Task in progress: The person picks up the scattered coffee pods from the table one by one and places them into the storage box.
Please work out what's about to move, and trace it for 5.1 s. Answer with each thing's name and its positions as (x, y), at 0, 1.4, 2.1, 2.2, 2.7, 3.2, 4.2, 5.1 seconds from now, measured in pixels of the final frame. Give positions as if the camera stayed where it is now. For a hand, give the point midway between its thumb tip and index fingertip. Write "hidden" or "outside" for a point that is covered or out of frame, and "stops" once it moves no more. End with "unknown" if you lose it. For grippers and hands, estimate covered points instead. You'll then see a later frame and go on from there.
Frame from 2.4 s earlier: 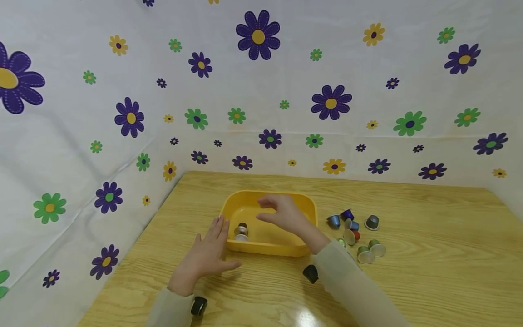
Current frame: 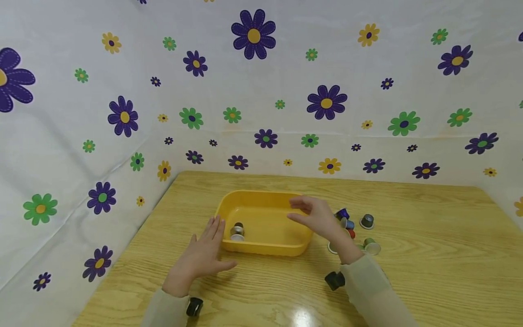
right hand: (279, 206) (298, 202) (306, 203) (307, 203) (315, 204) (325, 206) (345, 210) (354, 219)

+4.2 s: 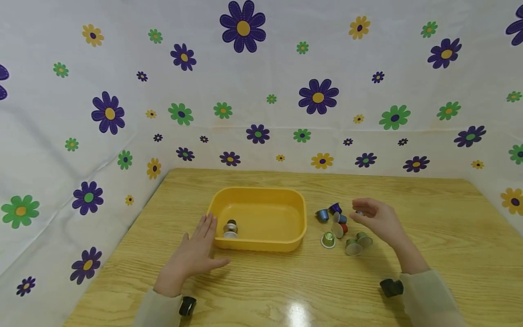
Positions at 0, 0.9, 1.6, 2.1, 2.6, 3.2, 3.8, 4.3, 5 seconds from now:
light green coffee pod: (364, 240) (364, 240) (364, 240) (364, 240) (364, 240) (364, 239) (365, 239) (364, 238) (362, 228)
right hand: (337, 206) (346, 213) (347, 221) (345, 227) (345, 230) (347, 232) (348, 234) (347, 232) (346, 223)

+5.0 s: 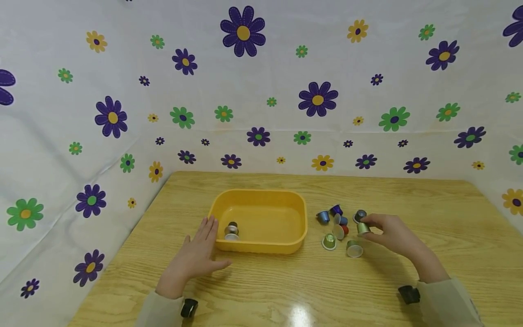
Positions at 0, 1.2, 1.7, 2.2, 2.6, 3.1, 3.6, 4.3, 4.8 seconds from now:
light green coffee pod: (363, 229) (334, 227) (319, 223) (307, 221) (298, 220) (296, 222) (293, 223) (292, 238) (292, 238)
right hand: (347, 225) (320, 224) (305, 220) (293, 218) (286, 217) (284, 218) (282, 219) (285, 218) (295, 217)

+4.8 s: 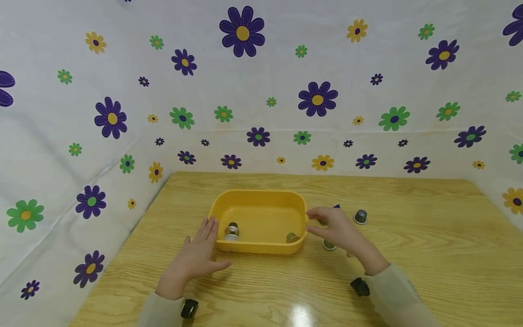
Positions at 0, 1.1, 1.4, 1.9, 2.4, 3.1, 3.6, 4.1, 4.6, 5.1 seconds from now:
right hand: (295, 218) (326, 223) (334, 224) (334, 226) (333, 227) (334, 235) (334, 240) (337, 245) (337, 248) (333, 239)

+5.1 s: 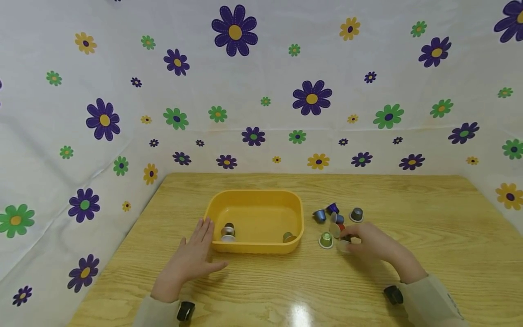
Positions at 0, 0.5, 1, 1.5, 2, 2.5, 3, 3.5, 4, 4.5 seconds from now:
light green coffee pod: (345, 244) (342, 235) (339, 229) (336, 225) (320, 220) (303, 216) (289, 215) (278, 217) (272, 218) (275, 239)
right hand: (329, 238) (327, 228) (326, 222) (323, 218) (310, 215) (292, 211) (278, 212) (267, 213) (263, 215) (261, 215)

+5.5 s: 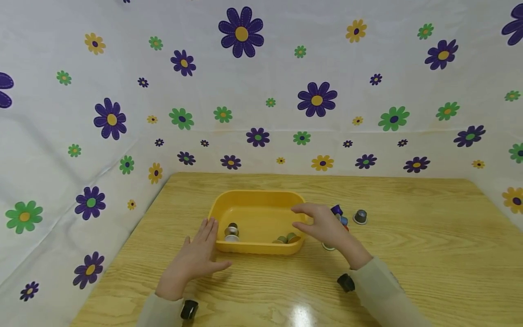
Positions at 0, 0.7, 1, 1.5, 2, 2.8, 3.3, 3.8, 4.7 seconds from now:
right hand: (282, 213) (300, 212) (308, 212) (316, 212) (320, 206) (336, 198) (342, 200) (345, 206) (345, 215)

